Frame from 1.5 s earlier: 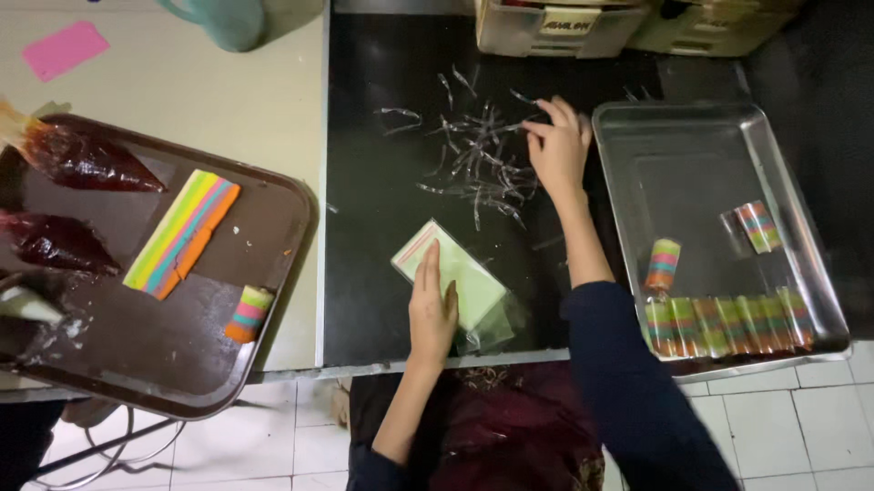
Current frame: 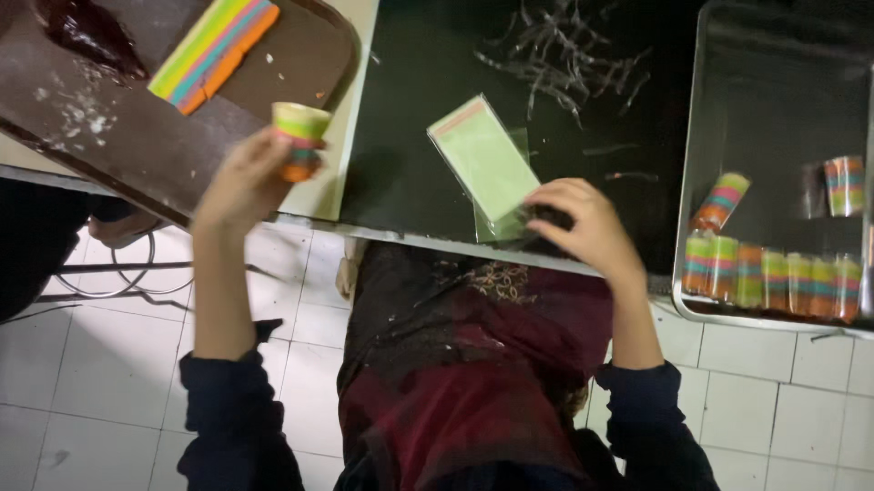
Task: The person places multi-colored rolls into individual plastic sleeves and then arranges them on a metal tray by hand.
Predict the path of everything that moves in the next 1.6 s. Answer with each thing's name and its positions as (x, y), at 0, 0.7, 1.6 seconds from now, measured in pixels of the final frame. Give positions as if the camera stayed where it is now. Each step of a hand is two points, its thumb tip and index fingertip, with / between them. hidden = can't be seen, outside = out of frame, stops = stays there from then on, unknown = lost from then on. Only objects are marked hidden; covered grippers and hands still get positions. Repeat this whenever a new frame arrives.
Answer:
rainbow-striped cake roll: (299, 139) (512, 240) (506, 212)
left hand: (293, 147)/(305, 138) (527, 224)/(536, 242) (498, 226)/(508, 182)
right hand: (533, 222)/(531, 204) (519, 244)/(513, 201) (517, 217)/(518, 193)

